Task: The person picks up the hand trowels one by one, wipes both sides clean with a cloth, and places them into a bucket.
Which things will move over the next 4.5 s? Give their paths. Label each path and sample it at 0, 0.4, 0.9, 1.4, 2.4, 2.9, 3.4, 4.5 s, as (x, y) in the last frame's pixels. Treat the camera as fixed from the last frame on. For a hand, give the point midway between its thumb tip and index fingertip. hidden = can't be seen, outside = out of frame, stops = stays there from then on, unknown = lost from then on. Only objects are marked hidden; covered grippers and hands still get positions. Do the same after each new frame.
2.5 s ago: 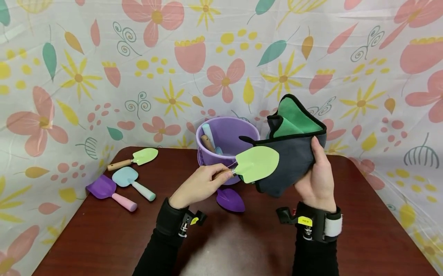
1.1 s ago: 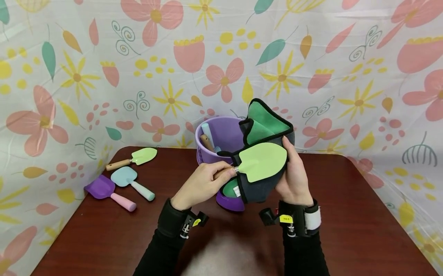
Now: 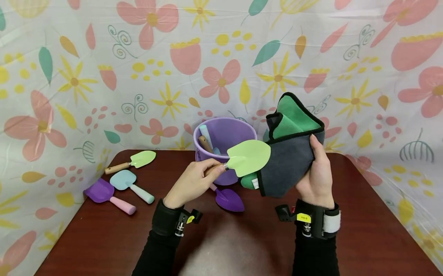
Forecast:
light green trowel with wooden handle: (240, 160) (239, 156) (248, 160) (245, 161) (216, 149) (220, 142) (223, 151) hidden
gray and green cloth: (288, 150) (279, 153) (262, 154) (281, 153) (293, 162) (307, 180) (296, 196) (285, 200)
left hand: (232, 170) (230, 166) (237, 171) (235, 171) (210, 156) (212, 146) (220, 148) (223, 147)
right hand: (314, 132) (300, 136) (281, 140) (301, 139) (313, 145) (317, 157) (299, 174) (288, 179)

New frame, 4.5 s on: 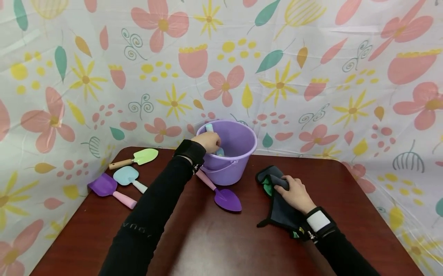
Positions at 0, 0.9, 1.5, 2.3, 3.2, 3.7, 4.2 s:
gray and green cloth: (282, 202) (283, 201) (283, 201) (278, 201) (298, 191) (297, 182) (295, 170)
pointed purple trowel with pink handle: (220, 194) (220, 194) (220, 194) (225, 193) (240, 191) (249, 181) (250, 149)
left hand: (225, 148) (197, 160) (210, 184) (217, 195) (228, 202) (233, 189) (237, 169)
right hand: (285, 182) (296, 194) (288, 190) (280, 190) (308, 172) (309, 163) (305, 155)

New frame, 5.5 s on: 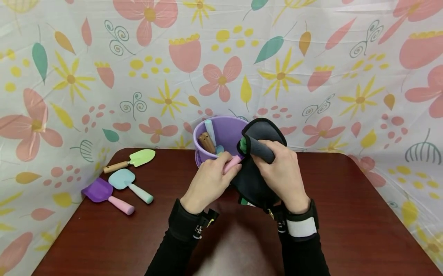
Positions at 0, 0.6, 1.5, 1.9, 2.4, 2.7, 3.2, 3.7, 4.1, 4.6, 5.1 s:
gray and green cloth: (259, 163) (270, 160) (277, 158) (263, 158) (251, 166) (254, 166) (270, 162) (283, 161) (290, 158) (271, 158) (253, 162)
pointed purple trowel with pink handle: (237, 159) (242, 154) (239, 144) (237, 147) (229, 157) (234, 158) (240, 153) (247, 156) (247, 153) (242, 152) (234, 157)
left hand: (242, 167) (239, 169) (232, 162) (233, 162) (234, 162) (238, 164) (237, 166) (239, 170) (237, 169) (237, 166) (235, 164)
right hand: (259, 149) (278, 141) (291, 136) (271, 142) (251, 154) (258, 151) (277, 144) (296, 140) (305, 137) (281, 143) (254, 151)

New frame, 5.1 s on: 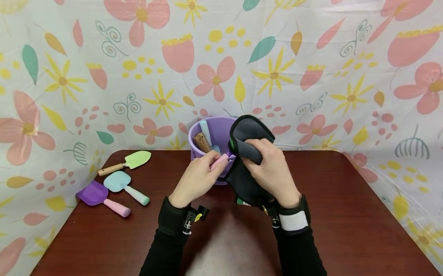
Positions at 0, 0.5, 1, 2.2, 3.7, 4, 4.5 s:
gray and green cloth: (248, 162) (246, 163) (264, 157) (282, 142) (289, 139) (301, 137) (280, 144)
pointed purple trowel with pink handle: (229, 157) (227, 157) (237, 149) (253, 154) (254, 162) (252, 162) (249, 152)
left hand: (231, 164) (230, 160) (231, 164) (239, 174) (240, 178) (236, 178) (234, 170)
right hand: (249, 151) (248, 151) (274, 141) (297, 128) (321, 126) (330, 126) (304, 127)

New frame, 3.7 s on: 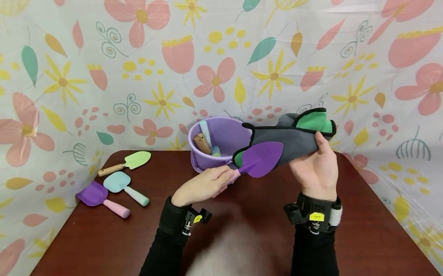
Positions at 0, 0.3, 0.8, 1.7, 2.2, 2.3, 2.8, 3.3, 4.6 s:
gray and green cloth: (289, 140) (301, 138) (280, 145) (269, 141) (277, 140) (278, 140) (283, 140) (288, 140) (295, 157)
pointed purple trowel with pink handle: (253, 163) (252, 163) (249, 153) (250, 157) (252, 161) (252, 161) (253, 164) (253, 166) (230, 154)
left hand: (239, 179) (235, 179) (233, 171) (237, 177) (239, 179) (239, 178) (239, 179) (238, 180) (218, 167)
right hand: (321, 127) (331, 127) (304, 128) (293, 125) (303, 127) (305, 126) (310, 129) (316, 129) (320, 134)

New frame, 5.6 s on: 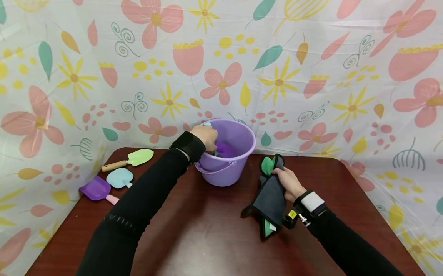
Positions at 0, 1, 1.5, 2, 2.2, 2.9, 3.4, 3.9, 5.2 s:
pointed purple trowel with pink handle: (222, 149) hidden hidden hidden hidden (206, 149) stops
light blue trowel: (124, 181) (124, 181) (124, 181) (124, 181) (124, 181) (124, 181) (124, 181) (133, 185) (131, 173)
right hand: (280, 168) (269, 170) (273, 168) (280, 165) (283, 164) (284, 172) (283, 172) (279, 168) (281, 169)

